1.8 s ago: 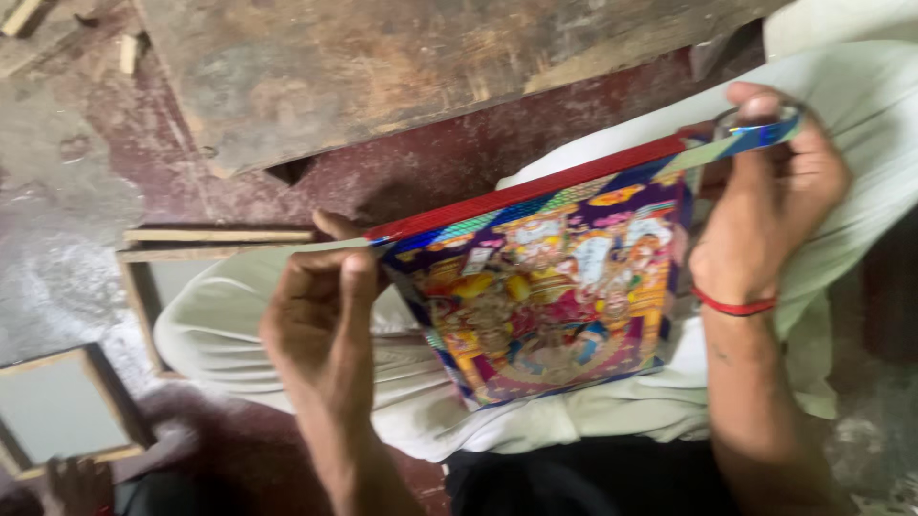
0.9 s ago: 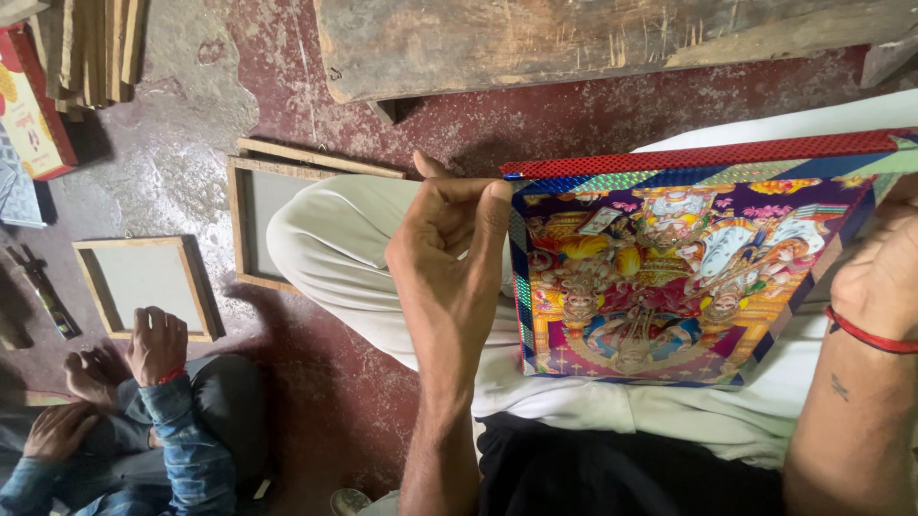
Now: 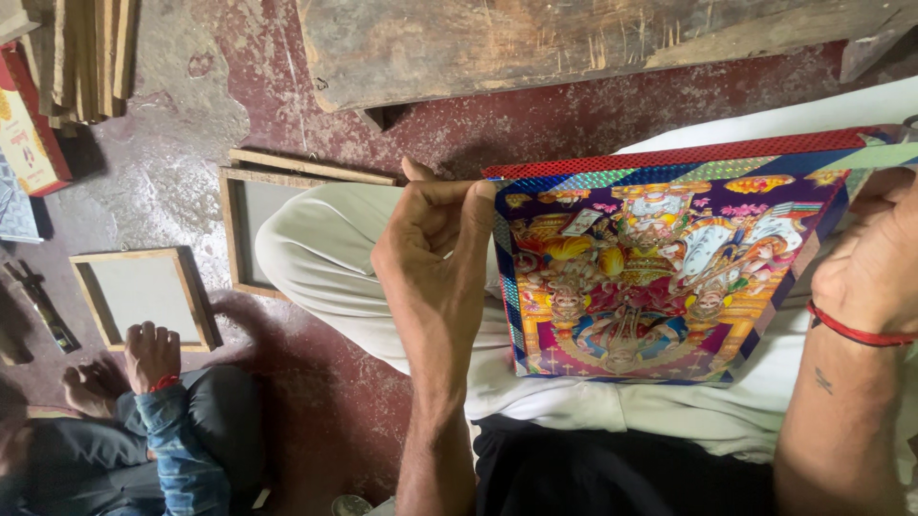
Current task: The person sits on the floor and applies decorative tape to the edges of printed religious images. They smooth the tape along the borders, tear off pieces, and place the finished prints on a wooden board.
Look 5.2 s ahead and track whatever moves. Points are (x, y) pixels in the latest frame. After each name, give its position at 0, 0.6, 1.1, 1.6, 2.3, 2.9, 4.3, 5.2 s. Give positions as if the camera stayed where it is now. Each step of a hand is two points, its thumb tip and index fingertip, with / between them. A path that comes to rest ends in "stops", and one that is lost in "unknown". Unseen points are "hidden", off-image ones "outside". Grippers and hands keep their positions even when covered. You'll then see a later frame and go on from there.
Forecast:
framed religious print: (653, 267) (667, 264) (694, 274) (712, 278) (714, 278) (705, 284) (661, 287) (658, 286)
left hand: (483, 188)/(476, 192) (500, 185)/(492, 192) (524, 192)/(515, 196) (538, 201)/(525, 204) (539, 202)/(526, 208) (524, 209)/(511, 204) (493, 202)/(505, 190) (516, 201)/(502, 190)
right hand: outside/(881, 145) outside outside outside outside outside (917, 148)/(906, 152) (916, 126)/(883, 133)

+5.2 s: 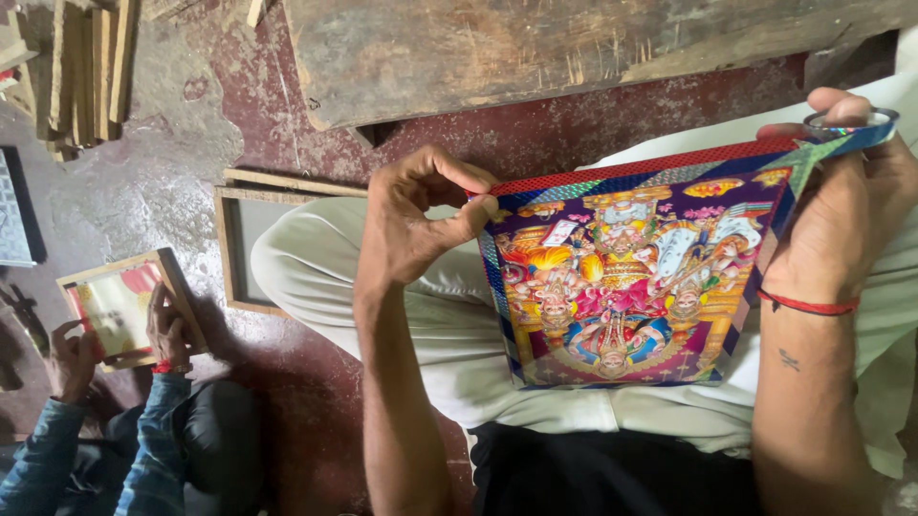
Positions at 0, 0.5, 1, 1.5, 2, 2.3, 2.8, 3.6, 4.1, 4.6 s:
framed religious print: (625, 275) (653, 279) (695, 282) (756, 296) (761, 287) (772, 287) (780, 284) (774, 284) (778, 291) (741, 289)
roll of striped decorative tape: (852, 126) (868, 130) (900, 128) outside (850, 143) (876, 134) (915, 131) (883, 123) (894, 100) (863, 90)
left hand: (489, 201)/(475, 191) (577, 196)/(568, 166) (770, 179)/(760, 152) (914, 164)/outside (852, 152)/(841, 133) (864, 168)/(878, 115) (861, 169)/(917, 115) (882, 145)/(897, 123) (864, 135)/(860, 115) (827, 124)/(828, 111)
right hand: (844, 120)/(818, 128) (858, 114)/(844, 105) (894, 107)/(859, 97) (905, 121)/(885, 98) (835, 143)/(838, 113) (849, 135)/(868, 103) (883, 137)/(898, 100) (859, 134)/(878, 99) unknown

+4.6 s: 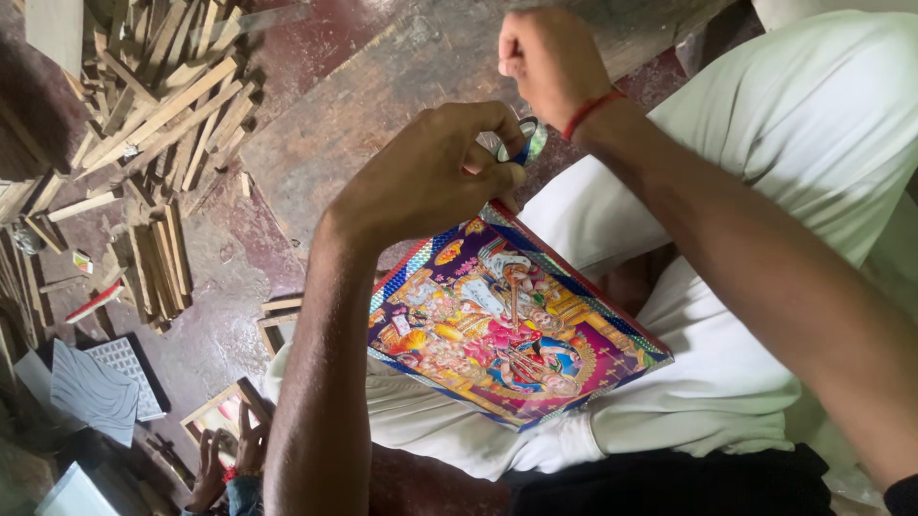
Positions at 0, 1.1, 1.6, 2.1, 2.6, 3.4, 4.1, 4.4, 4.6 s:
framed religious print: (502, 321) (483, 314) (483, 314) (485, 316) (481, 320) (460, 323) (432, 306) (410, 301) (414, 301)
roll of striped decorative tape: (525, 140) (526, 131) (523, 126) (518, 126) (516, 128) (458, 100) (401, 107) (390, 109) (387, 110)
left hand: (508, 175)/(515, 162) (523, 164)/(512, 148) (523, 162)/(513, 147) (522, 157)/(509, 142) (520, 158)/(508, 141) (465, 117)/(460, 115) (404, 120)/(403, 113) (391, 121)/(391, 112) (386, 123)/(387, 114)

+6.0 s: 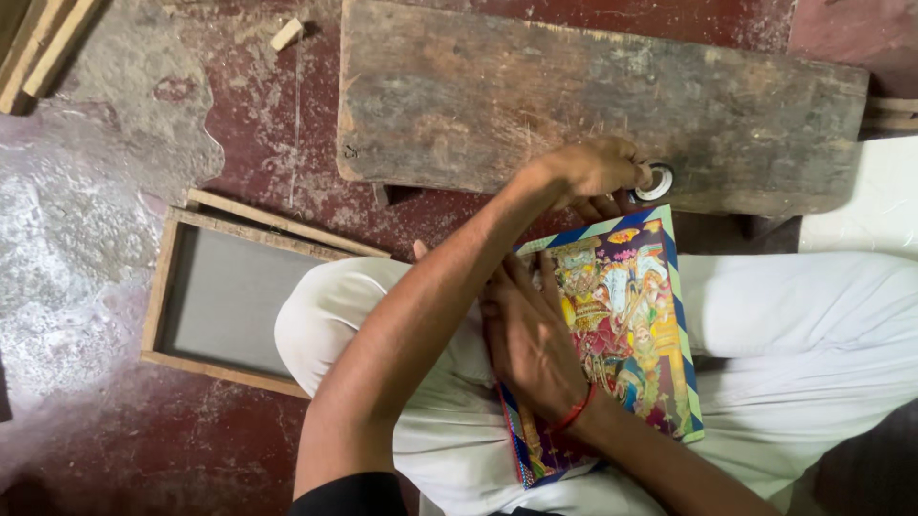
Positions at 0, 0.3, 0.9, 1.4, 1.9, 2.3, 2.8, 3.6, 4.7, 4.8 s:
framed religious print: (602, 344) (602, 345) (590, 357) (614, 356) (631, 364) (797, 442) (713, 502) (721, 425) stops
roll of striped decorative tape: (653, 181) (654, 186) (663, 193) (671, 194) (682, 202) (625, 257) (522, 416) (564, 389) (742, 291) (746, 277)
left hand: (648, 177)/(645, 188) (654, 180)/(648, 193) (662, 187)/(653, 198) (668, 190)/(655, 199) (680, 198)/(671, 205) (625, 289)/(592, 264) (531, 441)/(527, 432) (587, 406)/(564, 377) (619, 346)/(616, 317) (577, 338)/(577, 314)
right hand: (497, 316)/(492, 273) (485, 324)/(470, 288) (597, 302)/(590, 299) (748, 307)/(737, 302) (669, 374)/(662, 370) (778, 391)/(758, 381) (681, 415)/(664, 405) (688, 233)/(676, 219) (783, 291)/(736, 286) (792, 276)/(739, 276)

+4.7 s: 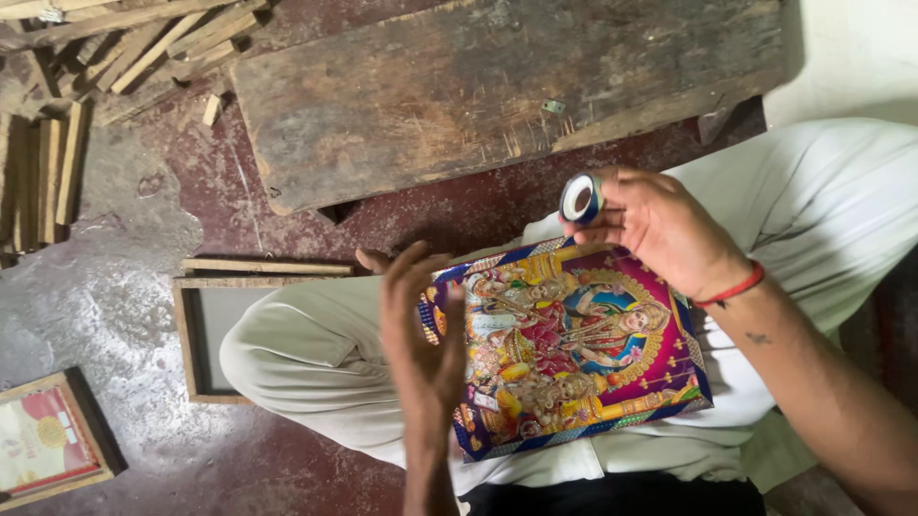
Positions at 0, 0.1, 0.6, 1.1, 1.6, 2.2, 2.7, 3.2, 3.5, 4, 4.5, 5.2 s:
roll of striped decorative tape: (581, 199) (588, 184) (616, 167) (562, 250) (580, 287) (591, 310) (589, 316) (586, 309) (587, 302) (631, 83) (637, 89) (637, 89)
left hand: (462, 286)/(449, 261) (420, 290)/(408, 268) (369, 275)/(365, 261) (549, 286)/(509, 238) (557, 323)/(512, 282) (561, 347)/(539, 329) (552, 353)/(539, 335) (570, 351)/(506, 323) (566, 342)/(510, 304) (414, 287)/(392, 246) (439, 292)/(419, 259) (482, 328)/(445, 285)
right hand: (614, 187)/(580, 196) (624, 169)/(585, 184) (651, 145)/(595, 164) (592, 273)/(578, 251) (588, 316)/(585, 295) (604, 330)/(592, 311) (603, 334)/(592, 316) (608, 331)/(598, 315) (598, 324)/(589, 307) (597, 80)/(613, 76) (633, 205)/(658, 140) (653, 374)/(691, 309)

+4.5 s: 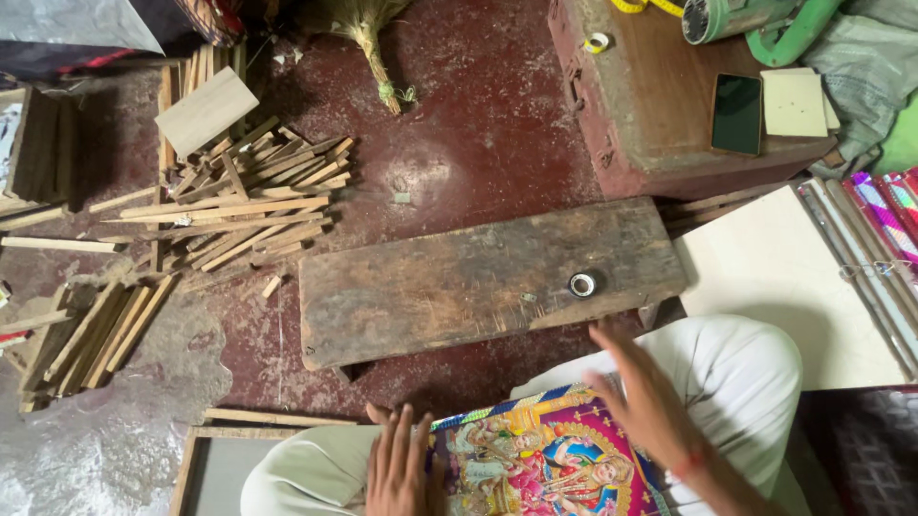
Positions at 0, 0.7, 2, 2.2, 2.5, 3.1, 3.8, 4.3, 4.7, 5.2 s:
framed religious print: (542, 470) (542, 470) (542, 470) (542, 470) (542, 470) (540, 487) (545, 489) (523, 494) (557, 504) (576, 496)
left hand: (434, 447)/(421, 414) (470, 481)/(441, 435) outside outside outside outside outside outside unknown
right hand: (586, 374)/(597, 328) outside/(646, 466) (466, 497)/(469, 418) outside/(399, 455) (473, 499)/(470, 427) outside/(518, 506) outside/(652, 439) (617, 452)/(625, 428) (625, 487)/(615, 459) (701, 490)/(671, 432)

